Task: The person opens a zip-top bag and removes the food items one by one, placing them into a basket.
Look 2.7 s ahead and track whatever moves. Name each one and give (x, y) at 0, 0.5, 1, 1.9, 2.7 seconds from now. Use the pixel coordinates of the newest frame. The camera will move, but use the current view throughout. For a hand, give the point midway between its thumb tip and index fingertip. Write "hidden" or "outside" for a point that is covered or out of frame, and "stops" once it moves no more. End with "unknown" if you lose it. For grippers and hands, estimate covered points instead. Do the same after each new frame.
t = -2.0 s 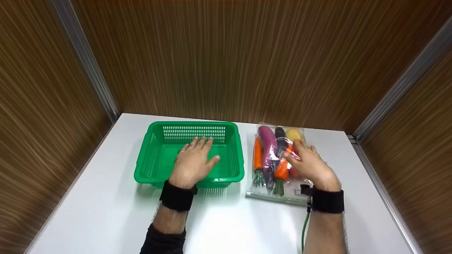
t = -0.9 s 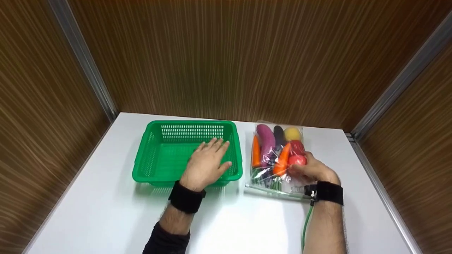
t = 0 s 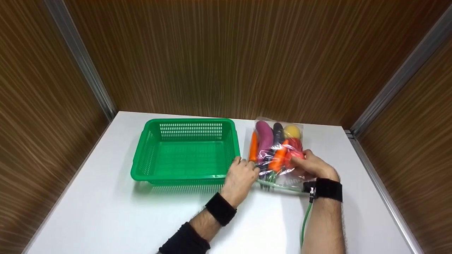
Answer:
left hand: (252, 173) (256, 166) (266, 160) (267, 158) (260, 150)
right hand: (298, 157) (302, 153) (275, 166) (273, 158) (279, 153)

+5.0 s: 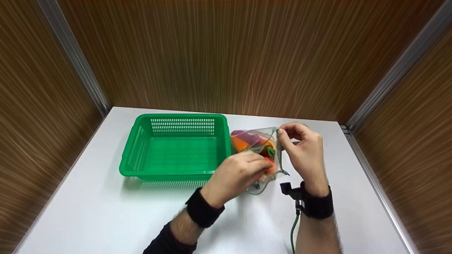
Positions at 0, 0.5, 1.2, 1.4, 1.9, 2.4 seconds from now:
clear zip-top bag: (261, 154) (261, 155) (261, 156) (267, 157) (289, 170) (283, 172)
red-yellow apple: (270, 166) (268, 167) (272, 166) (277, 167) (282, 182) (273, 182)
purple sweet potato: (247, 138) (249, 139) (252, 139) (261, 140) hidden hidden
left hand: (273, 167) (263, 181) (264, 182) (275, 185) (270, 177) (259, 168)
right hand: (283, 129) (286, 129) (292, 132) (299, 132) (302, 135) (289, 139)

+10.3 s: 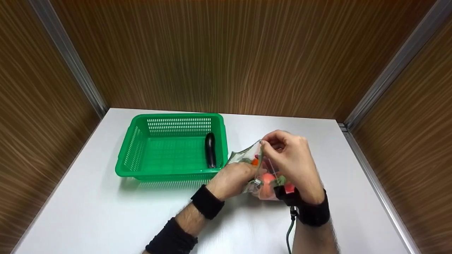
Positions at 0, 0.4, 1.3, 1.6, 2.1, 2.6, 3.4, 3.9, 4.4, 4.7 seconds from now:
red-yellow apple: (266, 185) (266, 188) (266, 193) (266, 192) (267, 191) (267, 191) (266, 188) (265, 187) (262, 180) (252, 172)
purple sweet potato: hidden hidden (261, 164) (261, 163) (263, 162) (267, 162) (269, 161) stops
left hand: (259, 179) (266, 177) (275, 189) (276, 193) (271, 185) (266, 182) (263, 178) (258, 176) (258, 174) (247, 164)
right hand: (265, 142) (265, 142) (263, 145) (262, 145) (265, 144) (268, 142) (270, 140) (271, 140) (275, 138) (277, 137)

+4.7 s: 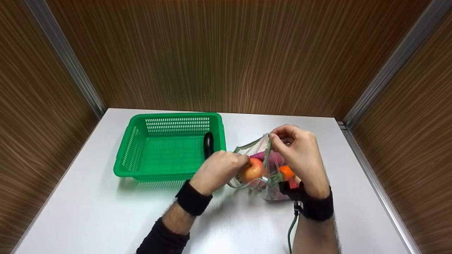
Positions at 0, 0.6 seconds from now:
red-yellow apple: (251, 171) (218, 149)
left hand: (246, 163) (216, 142)

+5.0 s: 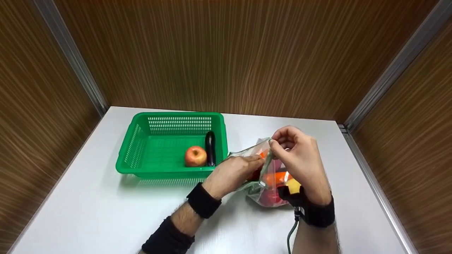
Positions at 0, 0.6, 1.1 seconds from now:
purple sweet potato: (270, 164) (266, 159) (254, 155)
left hand: (263, 167) (258, 159) (243, 152)
right hand: (275, 140) (281, 135) (283, 133)

